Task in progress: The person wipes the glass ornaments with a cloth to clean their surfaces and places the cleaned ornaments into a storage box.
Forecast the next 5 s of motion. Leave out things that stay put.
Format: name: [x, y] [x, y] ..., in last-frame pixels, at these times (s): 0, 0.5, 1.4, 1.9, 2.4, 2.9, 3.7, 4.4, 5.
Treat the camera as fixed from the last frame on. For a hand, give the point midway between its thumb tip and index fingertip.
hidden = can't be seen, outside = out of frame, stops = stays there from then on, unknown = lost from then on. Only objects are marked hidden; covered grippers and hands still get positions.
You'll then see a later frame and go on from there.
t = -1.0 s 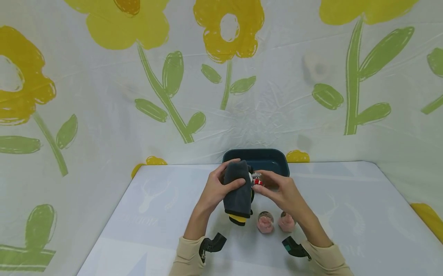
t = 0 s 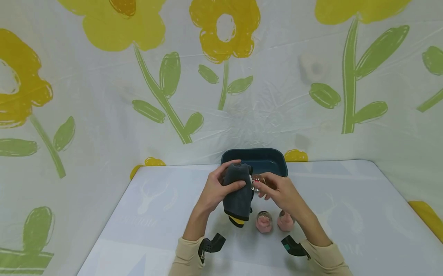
dark gray and yellow cloth: [238, 194] [235, 192] [233, 192] [227, 188] [224, 188] [223, 188] [218, 186] stops
glass globe with red figure and white base: [256, 184] [254, 181] [255, 178] [255, 177] [255, 177] [252, 176] [243, 169] [236, 162] [235, 162]
left hand: [241, 173] [238, 170] [234, 170] [226, 168] [223, 167] [222, 166] [217, 165] stops
right hand: [254, 185] [251, 182] [252, 178] [254, 177] [254, 176] [251, 172] [240, 168] [232, 160] [232, 160]

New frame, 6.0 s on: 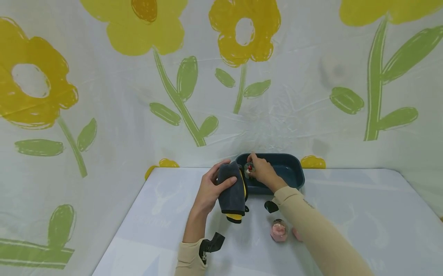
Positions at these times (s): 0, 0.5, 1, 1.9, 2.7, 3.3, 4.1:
right hand: [247, 168] [247, 168] [246, 169] [255, 180] [269, 201] [270, 214] [274, 230]

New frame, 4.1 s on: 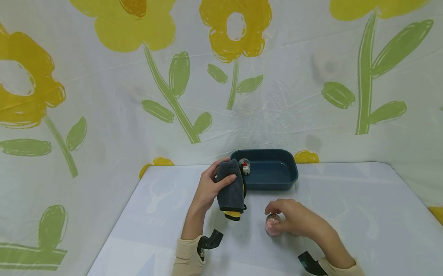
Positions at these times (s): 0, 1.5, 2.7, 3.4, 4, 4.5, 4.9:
dark gray and yellow cloth: [231, 189] [232, 190] [235, 191] [235, 190] [236, 191] [240, 193] [243, 194]
glass globe with pink base: [273, 225] [271, 199] [275, 186] [277, 182] [273, 182] [269, 179] [265, 182]
left hand: [231, 168] [232, 169] [235, 169] [235, 169] [236, 169] [240, 171] [244, 171]
right hand: [268, 225] [267, 200] [271, 181] [271, 181] [269, 182] [268, 181] [263, 184]

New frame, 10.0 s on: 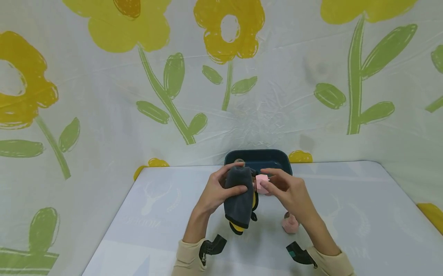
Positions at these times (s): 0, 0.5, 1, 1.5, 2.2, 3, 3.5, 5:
right hand: [261, 180] [259, 185] [257, 186] [259, 182] [258, 182] [256, 187] stops

